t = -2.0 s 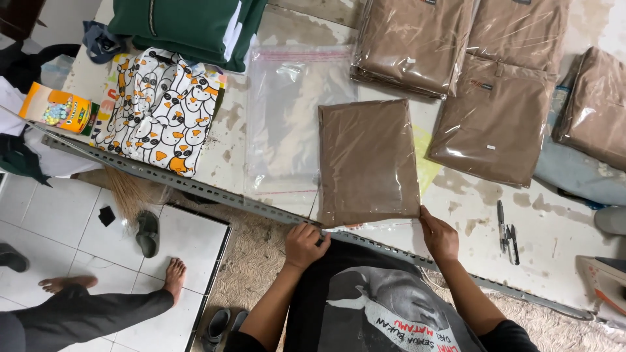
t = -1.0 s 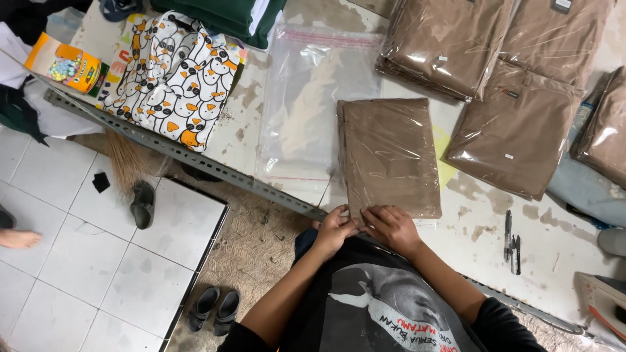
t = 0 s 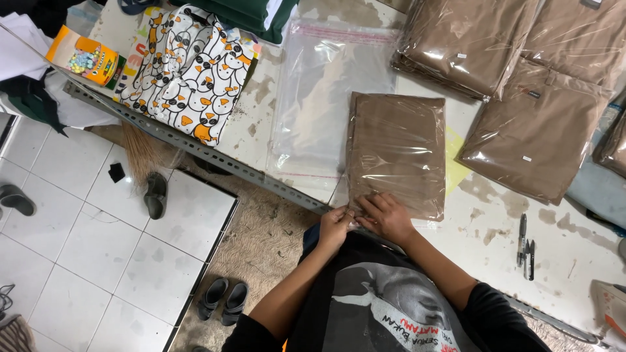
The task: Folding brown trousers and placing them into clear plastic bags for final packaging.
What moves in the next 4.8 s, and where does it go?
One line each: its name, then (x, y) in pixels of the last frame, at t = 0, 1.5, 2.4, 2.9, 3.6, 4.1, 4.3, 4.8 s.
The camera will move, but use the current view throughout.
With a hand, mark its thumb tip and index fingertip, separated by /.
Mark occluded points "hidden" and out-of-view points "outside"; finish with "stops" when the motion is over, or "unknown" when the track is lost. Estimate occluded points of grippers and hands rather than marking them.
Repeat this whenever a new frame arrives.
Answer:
left hand: (356, 209)/(355, 207) (361, 218)/(370, 201) (341, 201)/(346, 182) (336, 203)/(333, 201) (330, 211)/(331, 209) (328, 213)/(329, 210) (330, 213)/(330, 210) (339, 208)/(337, 211)
right hand: (356, 215)/(358, 201) (420, 221)/(415, 195) (419, 220)/(426, 197) (415, 232)/(436, 217) (334, 207)/(335, 205) (334, 210)/(332, 207) (334, 209)/(333, 207) (338, 215)/(336, 211)

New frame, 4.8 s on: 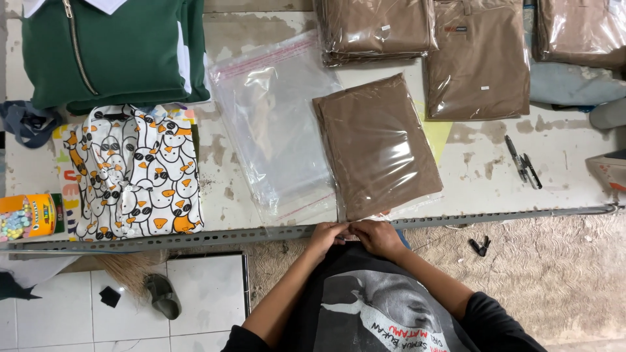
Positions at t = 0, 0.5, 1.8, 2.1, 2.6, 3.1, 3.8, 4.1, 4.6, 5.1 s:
thin clear adhesive backing strip: hidden (360, 233) (543, 170) stops
left hand: (351, 223)/(349, 225) (356, 230)/(355, 231) (353, 233)/(355, 233) (367, 225)/(360, 213) (405, 202)/(428, 189) (398, 205)/(425, 193) (393, 225)/(392, 224) (398, 224)/(396, 222) (397, 226)/(395, 223) (400, 203)/(406, 180)
right hand: (355, 231)/(350, 228) (371, 238)/(366, 235) (408, 221)/(404, 216) (411, 224)/(410, 221) (411, 221)/(407, 214) (410, 220)/(407, 217) (439, 210)/(435, 203) (429, 218)/(427, 205) (409, 219)/(405, 213) (414, 222)/(410, 218)

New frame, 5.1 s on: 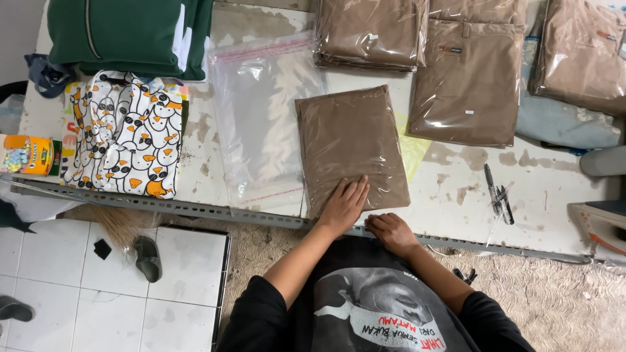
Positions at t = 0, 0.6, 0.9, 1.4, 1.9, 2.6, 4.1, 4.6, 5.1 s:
left hand: (361, 207)/(369, 185) (359, 204)/(375, 193) (357, 206)/(376, 194) (363, 214)/(376, 193) (358, 210)/(369, 201) (360, 209)/(363, 208) (356, 211)/(354, 207) stops
right hand: (369, 227)/(367, 224) (370, 224)/(369, 221) (374, 223)/(372, 218) (375, 224)/(373, 220) (373, 222)/(371, 218) (370, 225)/(371, 223) (367, 207)/(371, 204) (372, 214)/(378, 203) (390, 211)/(390, 209)

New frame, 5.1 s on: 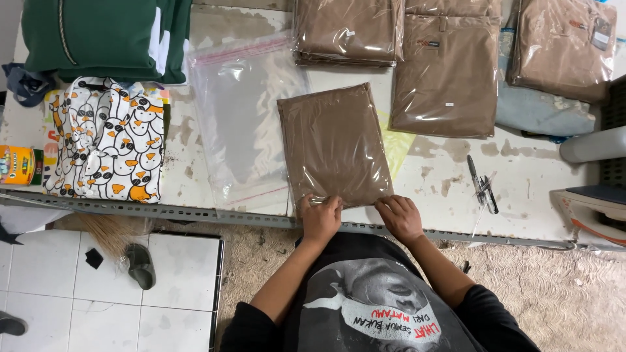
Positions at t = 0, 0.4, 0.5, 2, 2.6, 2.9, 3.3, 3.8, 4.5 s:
left hand: (340, 207)/(339, 202) (340, 208)/(338, 202) (339, 207)/(337, 201) (340, 206)/(335, 201) (329, 212)/(325, 202) (312, 231)/(306, 218) (306, 221)/(307, 218) (304, 221)/(307, 216) (303, 224)/(306, 225)
right hand: (377, 205)/(376, 204) (380, 196)/(379, 200) (381, 195)/(380, 199) (390, 192)/(398, 190) (393, 197)/(389, 195) (331, 218)/(328, 208) (315, 221)/(318, 219) (316, 218)/(318, 219) (309, 220)/(315, 218)

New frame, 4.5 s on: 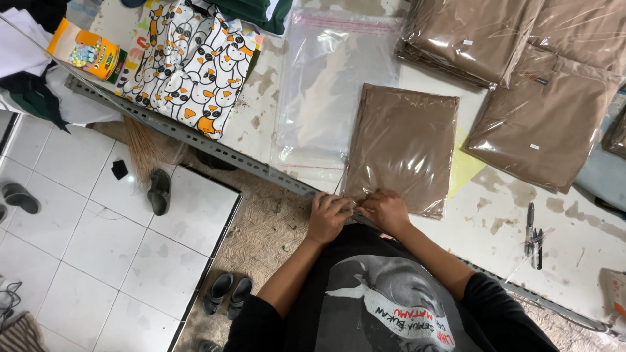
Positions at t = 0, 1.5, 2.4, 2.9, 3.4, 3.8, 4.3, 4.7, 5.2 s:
right hand: (357, 208)/(363, 208) (351, 204)/(353, 204) (357, 208)/(358, 202) (351, 200)/(352, 199) (352, 198)/(357, 190) (357, 207)/(356, 197) (359, 205)/(360, 197) (356, 199)/(358, 194) (350, 207)/(345, 200)

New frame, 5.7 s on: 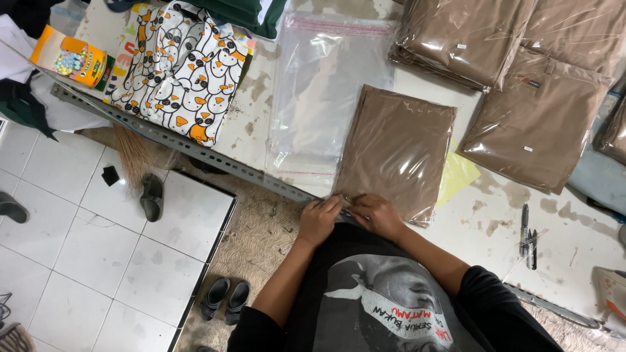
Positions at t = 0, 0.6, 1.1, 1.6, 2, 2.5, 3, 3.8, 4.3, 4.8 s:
left hand: (334, 207)/(342, 203) (339, 199)/(338, 202) (339, 199)/(332, 194) (337, 202)/(329, 195) (336, 206)/(333, 200) (332, 210)/(330, 211) (339, 216)/(337, 218) (336, 213)/(337, 215) (346, 212)/(352, 206) (355, 205)/(357, 206)
right hand: (350, 213)/(350, 210) (356, 202)/(361, 190) (368, 205)/(370, 198) (375, 221)/(370, 203) (360, 216)/(359, 209) (355, 214)/(357, 215) (357, 222)/(361, 224) (349, 226)/(353, 218) (349, 227)/(356, 229) (354, 222)/(360, 226)

